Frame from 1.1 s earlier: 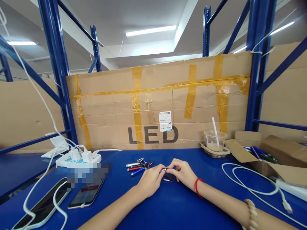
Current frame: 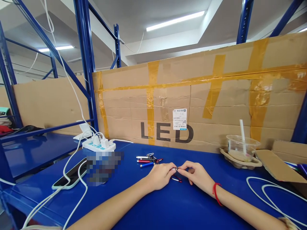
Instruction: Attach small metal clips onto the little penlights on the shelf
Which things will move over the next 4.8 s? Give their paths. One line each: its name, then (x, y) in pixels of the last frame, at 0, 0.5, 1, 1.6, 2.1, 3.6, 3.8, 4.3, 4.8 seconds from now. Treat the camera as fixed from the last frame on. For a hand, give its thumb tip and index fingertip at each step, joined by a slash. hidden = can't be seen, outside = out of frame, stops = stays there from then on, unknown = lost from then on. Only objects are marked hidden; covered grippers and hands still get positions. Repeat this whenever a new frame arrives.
right hand: (177, 170)/(179, 174) (172, 169)/(176, 174) (174, 172)/(178, 175) (176, 174)/(182, 178) (177, 164)/(178, 183) stops

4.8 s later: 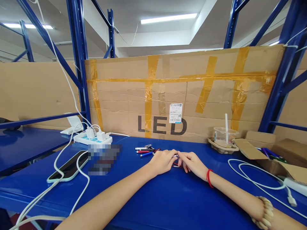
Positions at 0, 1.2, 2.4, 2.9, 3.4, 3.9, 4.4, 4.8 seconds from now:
small penlight with silver tip: (176, 155) (174, 151) (176, 156) (174, 153) (171, 149) (170, 149) (171, 150) (172, 154)
left hand: (176, 157)/(175, 157) (173, 154)/(174, 152) (176, 158)/(177, 155) (173, 154)/(174, 153) (170, 149)/(172, 150) (170, 150)/(171, 152) (170, 152)/(170, 153) (172, 155)/(172, 157)
right hand: (176, 152)/(179, 165) (176, 152)/(177, 152) (176, 155)/(180, 160) (176, 153)/(177, 157) (183, 157)/(184, 154) (175, 163)/(174, 158) (177, 157)/(175, 154) (176, 153)/(176, 156)

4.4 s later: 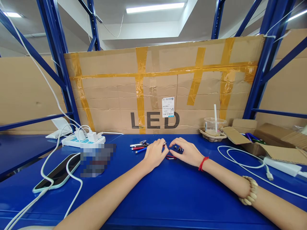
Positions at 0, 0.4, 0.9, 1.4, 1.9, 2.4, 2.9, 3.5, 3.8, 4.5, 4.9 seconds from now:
red penlight barrel with silver clip: (171, 158) (171, 158) (171, 158) (170, 158) (168, 157) (169, 155) (171, 152) stops
small penlight with silver tip: (165, 144) (167, 148) (168, 150) hidden hidden hidden hidden hidden hidden hidden hidden
left hand: (165, 146)/(165, 147) (167, 149)/(166, 151) (169, 151)/(167, 152) (165, 146)/(164, 150) (164, 144)/(163, 148) (164, 144)/(165, 144) (164, 144)/(165, 146) (164, 145)/(166, 145) stops
right hand: (171, 150)/(170, 148) (170, 146)/(170, 149) (170, 148)/(171, 151) (169, 159)/(168, 157) (171, 158)/(170, 160) (170, 155)/(169, 156) (171, 154)/(168, 151) (173, 154)/(167, 154) (172, 153)/(169, 155) stops

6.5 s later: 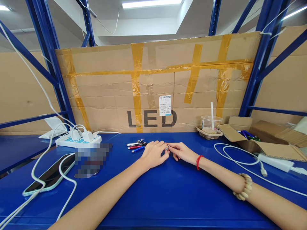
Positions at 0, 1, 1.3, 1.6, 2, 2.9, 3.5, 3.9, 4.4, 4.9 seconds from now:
right hand: (167, 147)/(162, 149) (167, 145)/(164, 147) (166, 149)/(163, 151) (166, 150)/(164, 154) (167, 150)/(166, 153) (169, 153)/(168, 155) (168, 147)/(166, 150) (167, 147)/(163, 146) (167, 146)/(162, 145) (167, 150)/(162, 148)

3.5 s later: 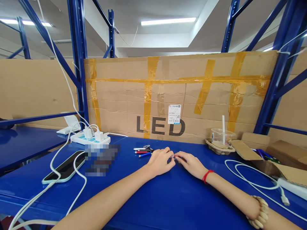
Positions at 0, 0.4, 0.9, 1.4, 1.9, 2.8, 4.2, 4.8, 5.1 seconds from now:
left hand: (173, 157)/(172, 159) (174, 158)/(174, 161) (174, 159)/(174, 161) (173, 158)/(174, 161) (172, 158)/(174, 161) (172, 161)/(174, 165) stops
right hand: (176, 156)/(173, 159) (175, 156)/(170, 155) (176, 155)/(170, 154) (174, 160)/(169, 157) (174, 161)/(171, 161) (173, 162)/(169, 162) (175, 159)/(168, 149) (174, 162)/(172, 163) (174, 160)/(173, 164)

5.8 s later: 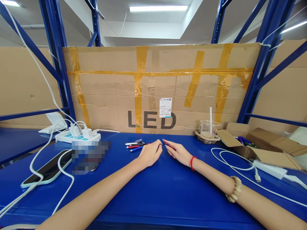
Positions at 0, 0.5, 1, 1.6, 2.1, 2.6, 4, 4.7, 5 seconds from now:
red penlight barrel with silver clip: (168, 146) (170, 150) (167, 148) (168, 151) (168, 150) (169, 150) (171, 148) (164, 152) (165, 153)
small penlight with silver tip: (160, 146) (165, 150) (163, 147) (163, 148) hidden hidden (164, 145) (160, 146) hidden
left hand: (161, 145)/(161, 148) (165, 148)/(165, 153) (163, 146)/(163, 150) (163, 147)/(163, 150) (163, 148)/(164, 150) (165, 150)/(165, 153) (163, 146)/(165, 149) (160, 145)/(161, 147) (160, 147)/(160, 150)
right hand: (167, 146)/(162, 141) (164, 152)/(160, 145) (166, 149)/(161, 140) (164, 150)/(160, 147) (165, 150)/(160, 148) (165, 148)/(165, 154) (167, 147)/(160, 146) (166, 151)/(163, 148) (156, 197)/(155, 183)

